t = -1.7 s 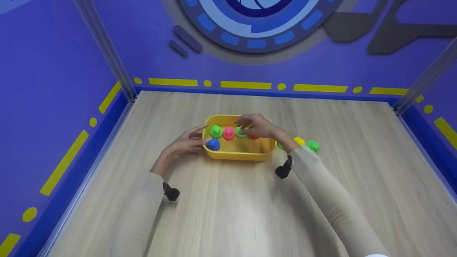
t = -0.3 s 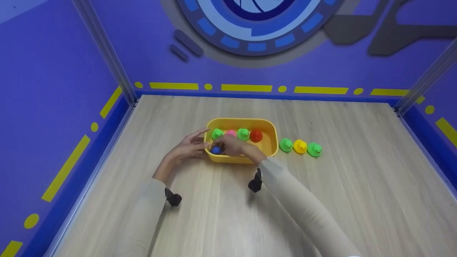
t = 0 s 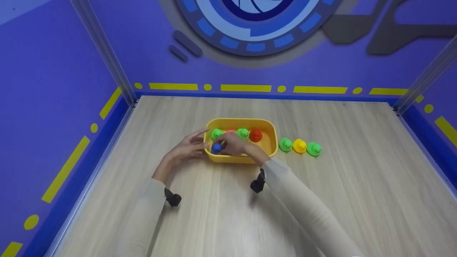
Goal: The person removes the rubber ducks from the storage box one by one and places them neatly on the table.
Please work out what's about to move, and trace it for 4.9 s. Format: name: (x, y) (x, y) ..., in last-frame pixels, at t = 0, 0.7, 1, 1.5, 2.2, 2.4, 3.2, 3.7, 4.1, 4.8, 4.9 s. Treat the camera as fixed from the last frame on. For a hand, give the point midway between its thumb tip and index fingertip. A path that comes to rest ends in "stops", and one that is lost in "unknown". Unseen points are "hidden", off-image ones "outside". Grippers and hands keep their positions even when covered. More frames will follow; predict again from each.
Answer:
blue rubber duck: (216, 148) (223, 141) (229, 136) (242, 133) (262, 135) (265, 135) (284, 133) (295, 132) (306, 133) (327, 136) (329, 139)
right hand: (218, 153) (223, 147) (229, 142) (242, 137) (261, 139) (266, 138) (286, 135) (297, 134) (307, 134) (328, 138) (330, 140)

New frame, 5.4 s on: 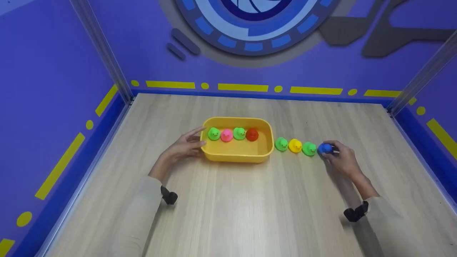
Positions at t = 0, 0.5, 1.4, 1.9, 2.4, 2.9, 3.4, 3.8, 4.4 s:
right hand: (327, 151) (324, 153) (326, 152) (330, 147) (323, 133) (296, 128) (268, 130) (257, 133) (251, 137)

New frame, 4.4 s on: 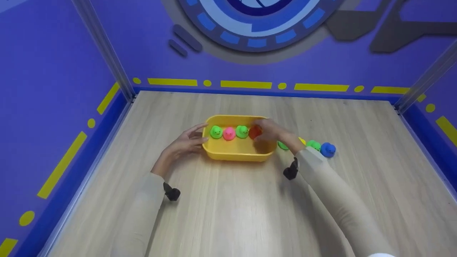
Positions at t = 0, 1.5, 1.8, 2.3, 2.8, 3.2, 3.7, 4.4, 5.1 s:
red rubber duck: (255, 132) (252, 136) (251, 136) (255, 130) (261, 130) (271, 129) (284, 128) (315, 130) (335, 134)
right hand: (255, 136) (251, 142) (250, 141) (254, 135) (261, 134) (270, 133) (284, 132) (315, 133) (335, 138)

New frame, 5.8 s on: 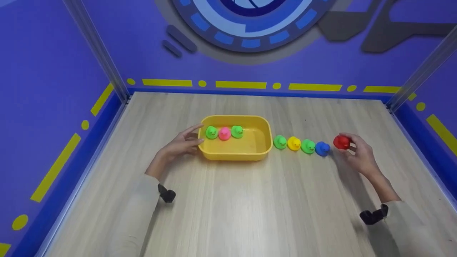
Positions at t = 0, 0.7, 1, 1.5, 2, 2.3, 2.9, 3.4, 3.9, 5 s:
red rubber duck: (341, 142) (339, 151) stops
right hand: (341, 146) (340, 155) (338, 155) (338, 155) (338, 154) (341, 152) (336, 145) (319, 138) (295, 132) (254, 120)

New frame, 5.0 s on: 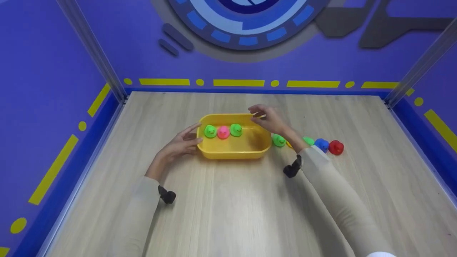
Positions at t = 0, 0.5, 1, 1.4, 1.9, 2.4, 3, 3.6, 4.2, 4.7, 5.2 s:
green rubber duck: (236, 130) (236, 130) (236, 131) (237, 135) (238, 135) (244, 129) (252, 128) (270, 127) (285, 126) (301, 124) (310, 125)
right hand: (252, 118) (242, 130) (238, 136) (238, 140) (239, 140) (244, 134) (252, 133) (270, 132) (285, 130) (302, 128) (311, 128)

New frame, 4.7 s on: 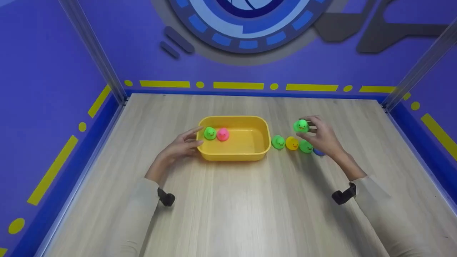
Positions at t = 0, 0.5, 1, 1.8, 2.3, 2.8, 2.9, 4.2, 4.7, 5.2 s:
green rubber duck: (301, 126) (309, 128) (321, 129) (337, 132) (347, 133) (354, 142) (353, 145) (349, 152) (349, 152) hidden
right hand: (301, 131) (309, 130) (321, 131) (337, 134) (347, 136) (354, 144) (355, 147) (349, 154) (344, 145) (321, 134)

